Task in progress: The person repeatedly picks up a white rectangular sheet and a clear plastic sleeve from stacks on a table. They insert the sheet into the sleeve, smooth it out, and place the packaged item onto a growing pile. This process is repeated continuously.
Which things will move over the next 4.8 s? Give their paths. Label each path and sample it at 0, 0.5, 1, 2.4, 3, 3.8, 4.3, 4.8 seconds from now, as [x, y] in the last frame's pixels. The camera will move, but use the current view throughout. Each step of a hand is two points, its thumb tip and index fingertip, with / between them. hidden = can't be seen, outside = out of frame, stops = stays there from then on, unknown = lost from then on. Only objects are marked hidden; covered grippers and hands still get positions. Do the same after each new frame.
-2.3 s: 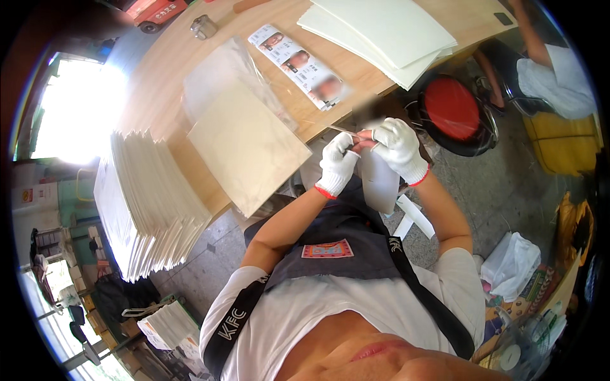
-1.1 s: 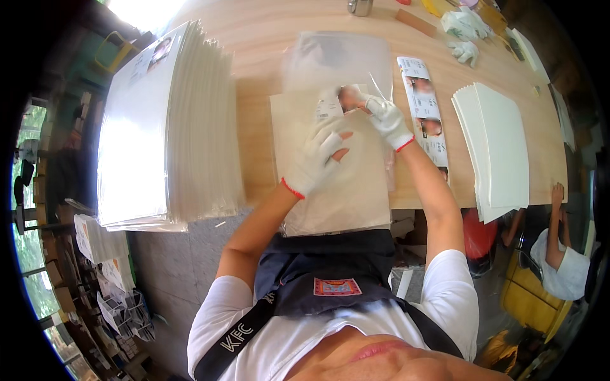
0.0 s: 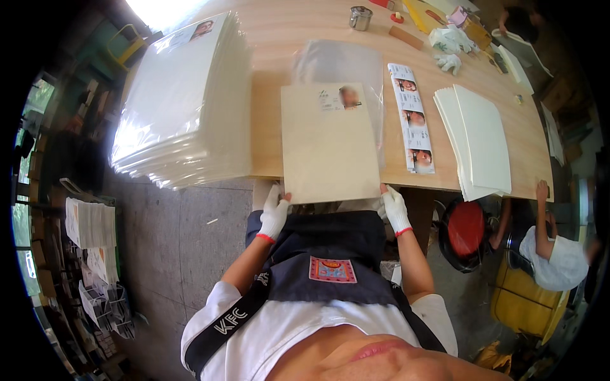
white sheet in clear sleeve: [330, 143] [216, 87] [165, 89] stops
white rectangular sheet: [482, 138] [482, 138] [482, 138] [448, 141] [384, 176] [363, 180] [329, 122] [331, 122]
clear plastic sleeve: [340, 71] [340, 71] [340, 71] [336, 103] [333, 96] [335, 99] [328, 123] [331, 127]
portrait label sticker: [340, 98] [253, 5] [198, 30] stops
left hand: [289, 194]/[283, 192] [141, 163]/[146, 154] [119, 179]/[116, 168] [305, 141]/[309, 133] [292, 141]/[302, 132] [352, 172]/[353, 160] [333, 195]/[336, 192] [300, 195]/[305, 195]
right hand: [382, 186]/[378, 194] [320, 132]/[315, 144] [267, 111]/[260, 132] [489, 198]/[486, 184] [423, 225]/[418, 209] [386, 235]/[381, 228] [344, 180]/[335, 182] [308, 203]/[313, 198]

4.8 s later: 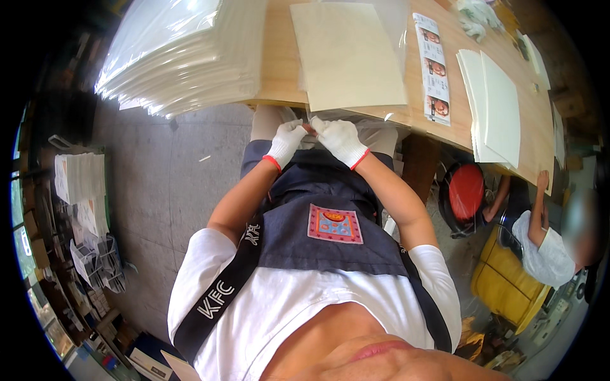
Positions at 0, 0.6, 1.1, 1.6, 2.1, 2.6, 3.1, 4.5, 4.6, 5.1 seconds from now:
white rectangular sheet: [348, 55] [347, 61] [335, 72] [339, 66] [338, 68] [333, 64] [333, 64] [335, 67] [334, 66] [335, 82]
clear plastic sleeve: [348, 59] [345, 65] [335, 72] [338, 66] [337, 68] [333, 64] [333, 64] [335, 67] [334, 66] [335, 82]
portrait label sticker: hidden hidden [436, 104] [436, 104] [432, 96] [429, 95] [427, 93] [345, 24] [342, 29] [347, 35]
left hand: [307, 126]/[311, 127] [301, 125]/[306, 119] [288, 117]/[284, 121] [325, 118]/[330, 104] [384, 114]/[386, 107] [404, 105]/[405, 107] [412, 110]/[411, 110] [358, 74]/[362, 65] [350, 54]/[354, 40] [341, 42]/[331, 23]
right hand: [316, 134]/[321, 129] [417, 182]/[421, 176] [387, 118]/[393, 117] [350, 133]/[355, 113] [428, 116]/[430, 105] [421, 116]/[423, 109] [420, 108]/[418, 111] [378, 36]/[378, 30] [371, 39]/[369, 31] [376, 50]/[376, 45]

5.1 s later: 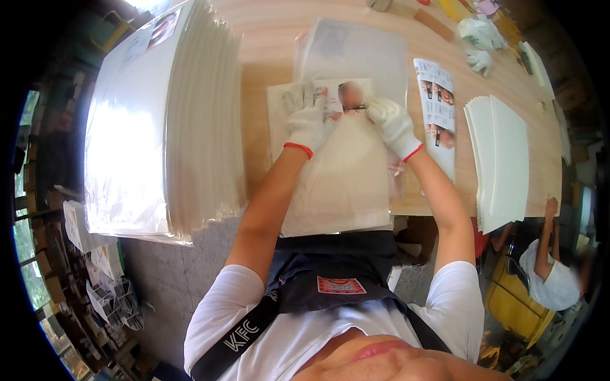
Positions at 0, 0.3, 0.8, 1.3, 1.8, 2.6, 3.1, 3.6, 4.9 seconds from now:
white rectangular sheet: [332, 160] [329, 154] [327, 156] [106, 142] [120, 130] stops
white rectangular sheet: hidden hidden [514, 184] [514, 184] [514, 184] [510, 157] [512, 156] [388, 242] [363, 192]
clear plastic sleeve: [332, 160] [329, 154] [327, 156] [106, 142] [120, 130] stops
clear plastic sleeve: hidden hidden [351, 103] [351, 103] [351, 103] [351, 103] [354, 106] [353, 100] [354, 118]
portrait label sticker: [341, 96] [337, 94] [332, 97] [129, 32] [150, 29] stops
left hand: [335, 112]/[321, 88] [329, 150]/[322, 121] [286, 219]/[281, 207] [74, 226]/[73, 211] [181, 226]/[177, 217] [306, 184]/[317, 174] [349, 155]/[347, 137] [306, 151]/[314, 144] [359, 209]/[363, 203]
right hand: [374, 118]/[374, 112] [398, 156]/[404, 150] [387, 205]/[380, 205] [182, 161]/[200, 175] [418, 190]/[412, 184] [515, 197]/[506, 195] [509, 207]/[507, 201] [436, 273]/[428, 254] [371, 241]/[367, 234]

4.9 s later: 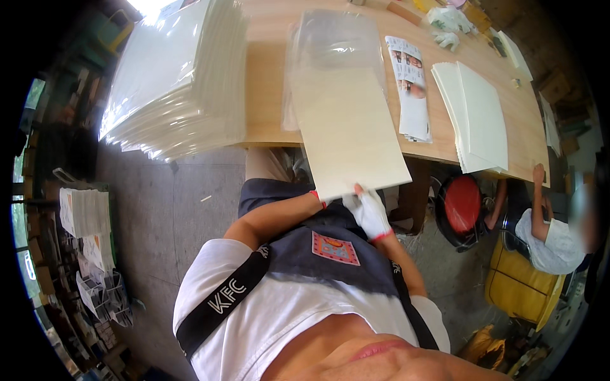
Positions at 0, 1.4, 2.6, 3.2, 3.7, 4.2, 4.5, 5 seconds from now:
white rectangular sheet: [348, 131] [333, 92] [333, 101] [326, 104] [321, 98] stops
clear plastic sleeve: [338, 81] [334, 96] [332, 101] [325, 104] [321, 98] stops
portrait label sticker: [412, 86] [412, 86] [412, 86] [412, 86] [406, 105] [406, 107] [404, 106] [408, 95]
strip of portrait labels: [411, 90] [411, 90] [411, 90] [410, 91] [407, 104] [403, 111] [403, 113] [405, 107]
left hand: [347, 160]/[351, 157] [289, 159]/[292, 157] [286, 154]/[280, 157] [291, 134]/[288, 130] [390, 118]/[389, 115] [396, 123]/[395, 121] [397, 121]/[399, 117] [395, 111]/[397, 105]
right hand: [359, 184]/[355, 181] [333, 165]/[327, 159] [378, 154]/[383, 151] [403, 136]/[412, 122] [405, 153]/[409, 151] [404, 124]/[405, 122] [423, 103]/[419, 105] [413, 95]/[413, 99]

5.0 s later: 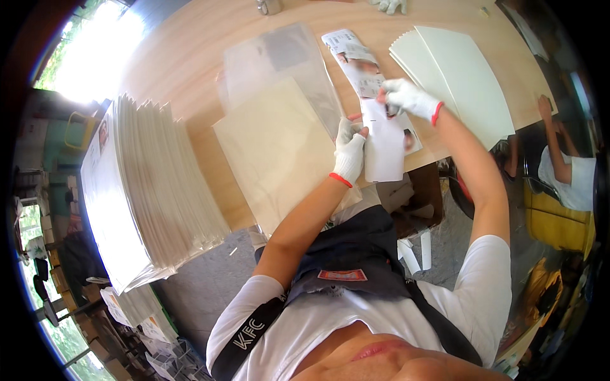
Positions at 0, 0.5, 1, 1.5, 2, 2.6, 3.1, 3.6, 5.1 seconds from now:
white rectangular sheet: [278, 154] [278, 154] [283, 161] [293, 161] [289, 159] [134, 194] [110, 223] stops
white rectangular sheet: [462, 81] [462, 81] [462, 81] [462, 81] [462, 81] [462, 81] [462, 81] [458, 74] [380, 201]
clear plastic sleeve: [278, 154] [278, 154] [283, 161] [293, 161] [289, 159] [134, 194] [110, 223] stops
clear plastic sleeve: [276, 69] [276, 69] [276, 69] [276, 69] [276, 69] [276, 69] [276, 69] [276, 69] [291, 102]
portrait label sticker: [376, 93] [313, 15] [279, 101] [288, 104] [277, 106] [118, 85] [103, 128] stops
strip of portrait labels: [377, 112] [372, 101] [378, 98] stops
left hand: [366, 128]/[366, 120] [362, 139]/[360, 121] [279, 132]/[271, 116] [282, 122]/[264, 107] [264, 224]/[254, 220] [131, 288]/[128, 278] [130, 280]/[123, 274] [239, 255]/[235, 249] [267, 153]/[272, 143]
right hand: [380, 99]/[382, 103] [331, 38]/[323, 28] [303, 99]/[291, 99] [318, 114]/[316, 104] [368, 193]/[380, 197] [256, 180]/[259, 190] [210, 194]/[220, 203] [488, 124]/[489, 125] [447, 227]/[435, 224]

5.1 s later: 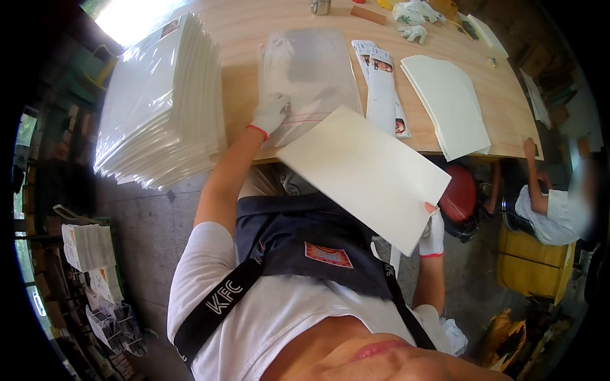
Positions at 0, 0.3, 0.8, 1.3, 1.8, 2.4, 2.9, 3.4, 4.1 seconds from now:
white rectangular sheet: [367, 174] [366, 159] [363, 157] [345, 158] [309, 100] [308, 101] [312, 109] [310, 111] [306, 116]
clear plastic sleeve: [310, 84] [307, 81] [307, 77] [308, 85] [312, 101] [310, 104] [312, 114] [309, 113] [305, 116]
left hand: [280, 112]/[287, 105] [282, 105]/[294, 97] [279, 118]/[289, 101] [334, 132]/[335, 123] [321, 169]/[329, 167] [279, 172]/[282, 171] [265, 180]/[265, 173] [277, 175]/[274, 173] [308, 162]/[311, 143]
right hand: [426, 203]/[415, 200] [416, 203]/[406, 196] [411, 201]/[402, 196] [391, 204]/[382, 197] [338, 158]/[325, 156] [287, 173]/[290, 167] [420, 198]/[423, 199] [356, 160]/[362, 155] [386, 147]/[387, 130]

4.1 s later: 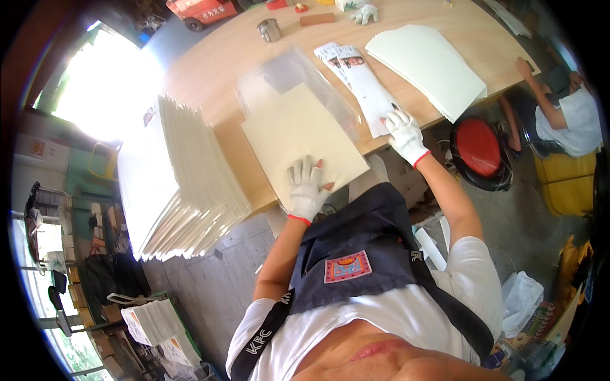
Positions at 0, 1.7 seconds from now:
strip of portrait labels: [367, 90] [434, 151]
left hand: [324, 183]/[320, 164] [407, 161]/[416, 153]
right hand: [391, 136]/[384, 120] [492, 108]/[489, 111]

